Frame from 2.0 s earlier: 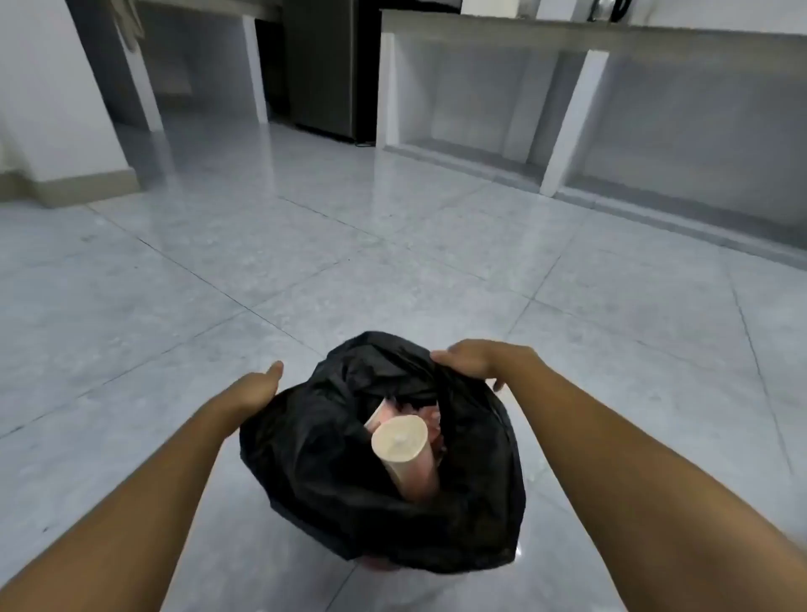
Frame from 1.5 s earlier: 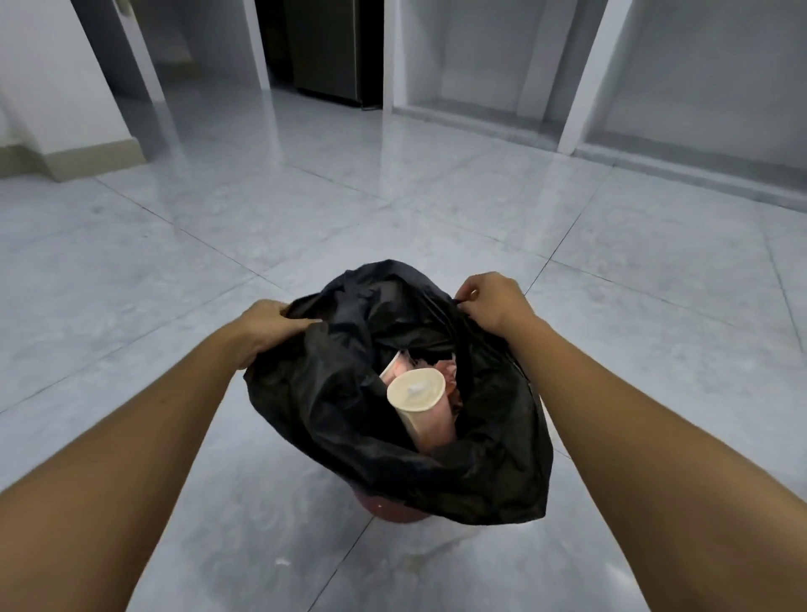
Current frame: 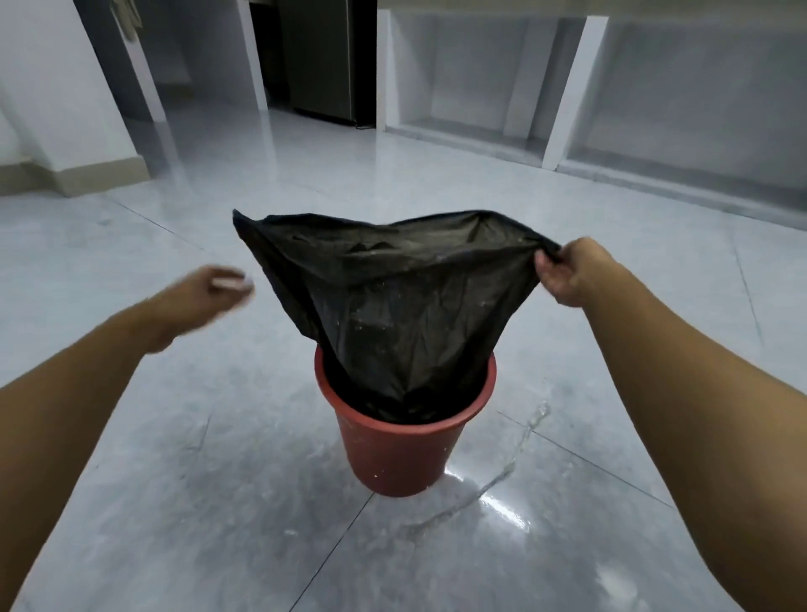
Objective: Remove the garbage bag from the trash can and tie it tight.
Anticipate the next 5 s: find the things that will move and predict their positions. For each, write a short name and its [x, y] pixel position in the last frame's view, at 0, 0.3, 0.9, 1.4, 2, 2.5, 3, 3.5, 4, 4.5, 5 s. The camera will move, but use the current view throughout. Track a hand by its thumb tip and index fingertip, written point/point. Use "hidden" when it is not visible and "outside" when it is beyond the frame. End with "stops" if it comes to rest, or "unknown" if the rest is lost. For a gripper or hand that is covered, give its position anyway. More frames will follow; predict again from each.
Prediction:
black garbage bag: [401, 309] [403, 314] [411, 322] [414, 322] [411, 313] [408, 312] [412, 319] [389, 323] [399, 338] [402, 334] [407, 337]
clear plastic tie strip: [502, 474] [502, 474] [502, 474] [502, 474] [487, 484] [554, 354] [503, 359] [475, 339] [381, 331] [403, 320] [410, 319]
left hand: [258, 291]/[247, 281] [362, 305]/[298, 239] [430, 291]/[412, 256] [427, 285]/[427, 270] [418, 265]/[411, 265] [416, 267]/[409, 272] [420, 278]/[402, 265] [373, 272]/[351, 299] [383, 320]/[393, 316] [400, 304]/[385, 298] [404, 330]/[399, 307]
right hand: [552, 259]/[541, 250] [476, 308]/[502, 266] [414, 255]/[401, 251] [423, 252]/[410, 241] [494, 471]/[500, 467] [516, 292]/[511, 287] [426, 287]/[420, 296] [437, 337]/[450, 351] [404, 308]/[401, 308] [404, 308]/[409, 304] [421, 334]/[416, 331]

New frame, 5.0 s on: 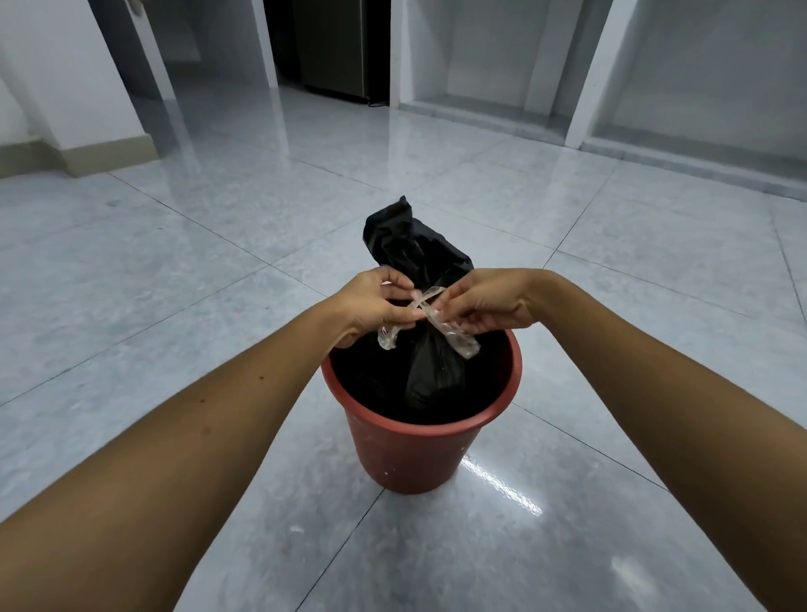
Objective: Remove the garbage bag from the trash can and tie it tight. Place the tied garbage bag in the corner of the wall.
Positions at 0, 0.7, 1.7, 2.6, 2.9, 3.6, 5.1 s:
black garbage bag: [422, 326] [432, 341] [439, 333] [426, 326] [428, 322] [430, 263] hidden
clear plastic tie strip: [426, 307] [480, 319] [485, 337] [457, 312] [457, 310] [489, 251] hidden
left hand: [419, 318]/[413, 292] [369, 328]/[379, 325] [487, 286]/[464, 290] [369, 243]/[368, 295] [366, 239]/[370, 290] [367, 213]/[380, 223] unknown
right hand: [437, 323]/[432, 320] [539, 300]/[545, 313] [460, 261]/[487, 258] [505, 294]/[513, 306] [509, 283]/[520, 296] [500, 221]/[516, 232] unknown

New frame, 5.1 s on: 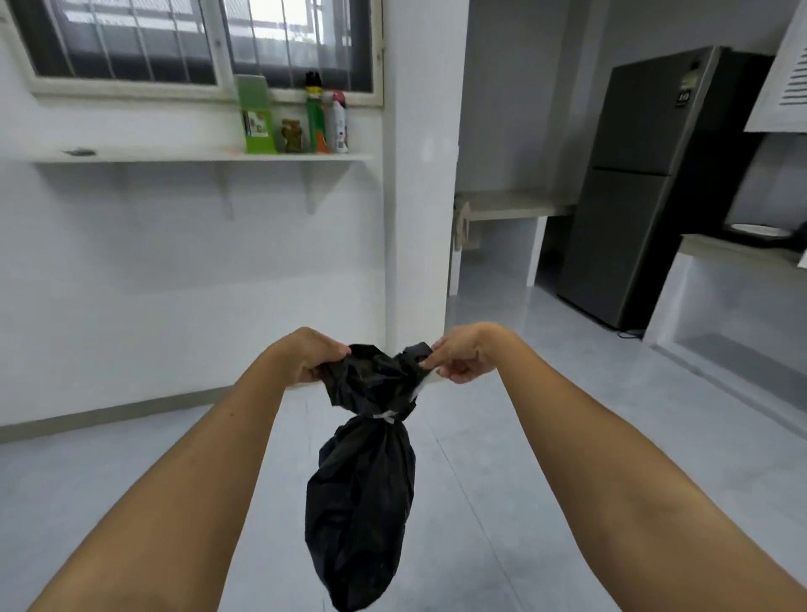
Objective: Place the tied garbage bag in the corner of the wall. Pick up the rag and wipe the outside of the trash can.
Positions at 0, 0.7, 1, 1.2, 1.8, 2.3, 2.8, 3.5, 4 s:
black garbage bag: [364, 473] [375, 351] [374, 340] [373, 351] [381, 368] [374, 375] [379, 370] stops
clear plastic tie strip: [387, 415] [370, 290] [372, 275] [370, 286] [382, 326] [376, 343] [363, 305] hidden hidden
left hand: [347, 353]/[347, 356] [329, 281]/[338, 277] [341, 268]/[343, 266] [346, 275]/[349, 274] [360, 317]/[363, 316] [361, 338]/[360, 338] [369, 288]/[369, 286] [409, 248]/[418, 246] [457, 322]/[474, 329]
right hand: [424, 370]/[431, 365] [391, 275]/[392, 272] [392, 264]/[393, 261] [388, 278]/[389, 275] [389, 321]/[388, 323] [386, 339]/[390, 341] [384, 285]/[389, 284] [432, 259]/[448, 254] [461, 372]/[496, 380]

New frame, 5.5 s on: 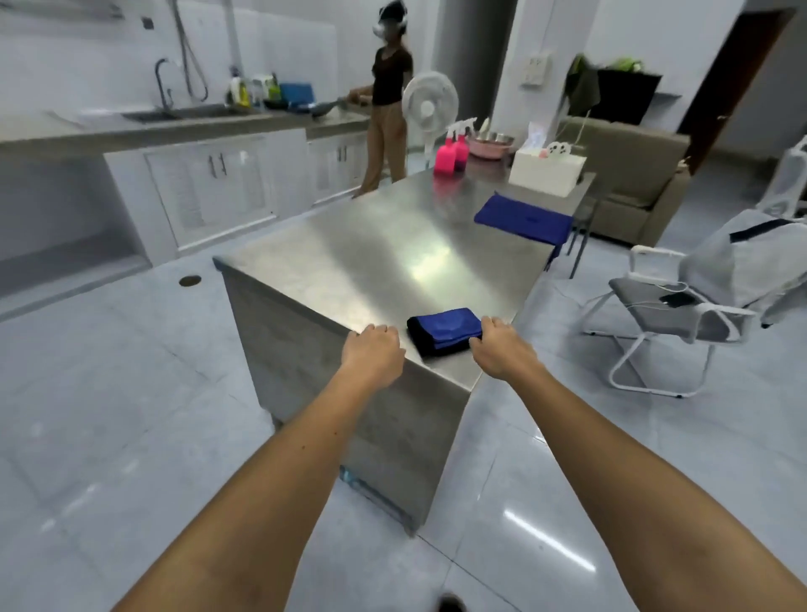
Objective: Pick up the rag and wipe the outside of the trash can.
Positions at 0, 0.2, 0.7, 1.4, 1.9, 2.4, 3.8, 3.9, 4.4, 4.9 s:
blue and black rag: [444, 332] [444, 332] [448, 331] [264, 471] [225, 581] [216, 585] outside outside outside outside
left hand: [398, 346]/[388, 340] [422, 334]/[408, 335] [429, 336]/[418, 335] [266, 506]/[257, 511] outside outside outside outside outside outside
right hand: [477, 338]/[483, 330] [480, 322]/[482, 318] [460, 324]/[469, 323] [261, 465]/[247, 474] [218, 566]/[213, 577] [208, 569]/[202, 581] outside outside outside outside

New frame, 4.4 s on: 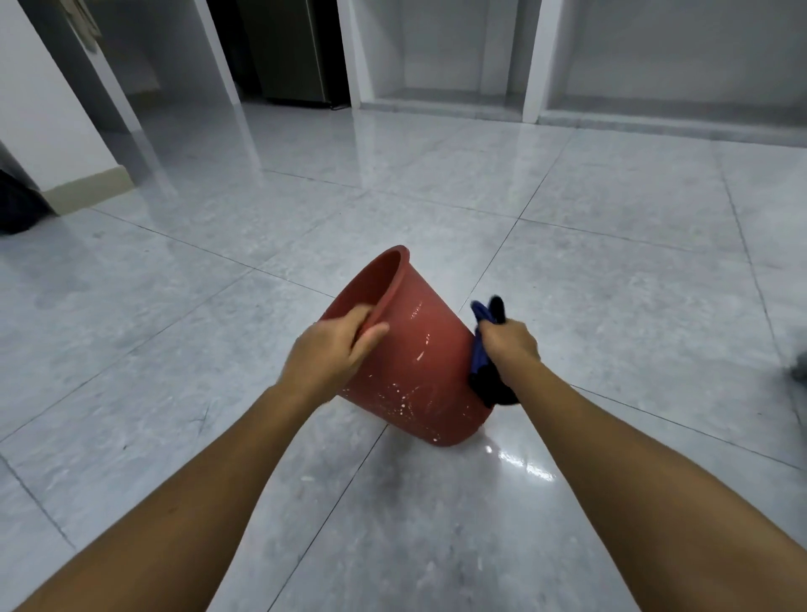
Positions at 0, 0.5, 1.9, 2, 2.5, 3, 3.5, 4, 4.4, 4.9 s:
red plastic trash can: [406, 353] [401, 364] [391, 365] [389, 360] [391, 360] [405, 364] [400, 369] [402, 361] [399, 362] [407, 368]
blue and black rag: [489, 356] [447, 319] [493, 381] [473, 354] [487, 378] [498, 374] [452, 323] [465, 311] [449, 304] [454, 319]
left hand: [385, 324]/[376, 314] [381, 304]/[367, 312] [344, 358]/[336, 351] [344, 347]/[333, 354] [380, 302]/[367, 329] [337, 340]/[339, 355] [353, 310]/[331, 355] [395, 311]/[409, 276] [397, 297]/[409, 258] [372, 324]/[379, 280]
right hand: [482, 325]/[483, 332] [434, 290]/[435, 291] [477, 350]/[482, 359] [458, 323]/[461, 330] [476, 350]/[481, 360] [477, 342]/[485, 361] [438, 298]/[442, 307] [451, 283]/[455, 293] [428, 276]/[429, 285] [429, 286]/[440, 300]

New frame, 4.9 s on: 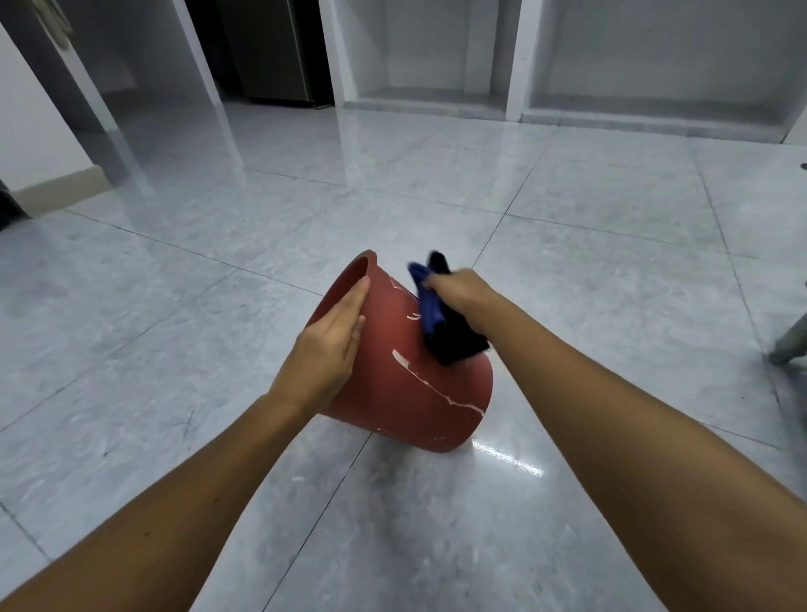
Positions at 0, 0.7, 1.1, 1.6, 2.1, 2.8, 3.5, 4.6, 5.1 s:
red plastic trash can: [397, 361] [391, 356] [388, 345] [394, 378] [396, 362] [396, 350] [393, 359] [392, 361] [381, 355]
blue and black rag: [444, 310] [422, 284] [463, 321] [494, 352] [514, 370] [473, 329] [437, 308] [451, 312] [476, 363]
left hand: [361, 315]/[367, 271] [398, 268]/[385, 240] [372, 304]/[377, 258] [349, 319]/[358, 268] [373, 338]/[364, 282] [397, 284]/[395, 243] [398, 276]/[391, 239] [375, 293]/[392, 260] [349, 288]/[358, 251]
right hand: [417, 277]/[429, 292] [404, 259]/[404, 269] [446, 288]/[450, 306] [470, 316]/[480, 345] [495, 335]/[503, 356] [455, 295]/[457, 311] [425, 276]/[424, 287] [436, 280]/[434, 286] [464, 329]/[466, 340]

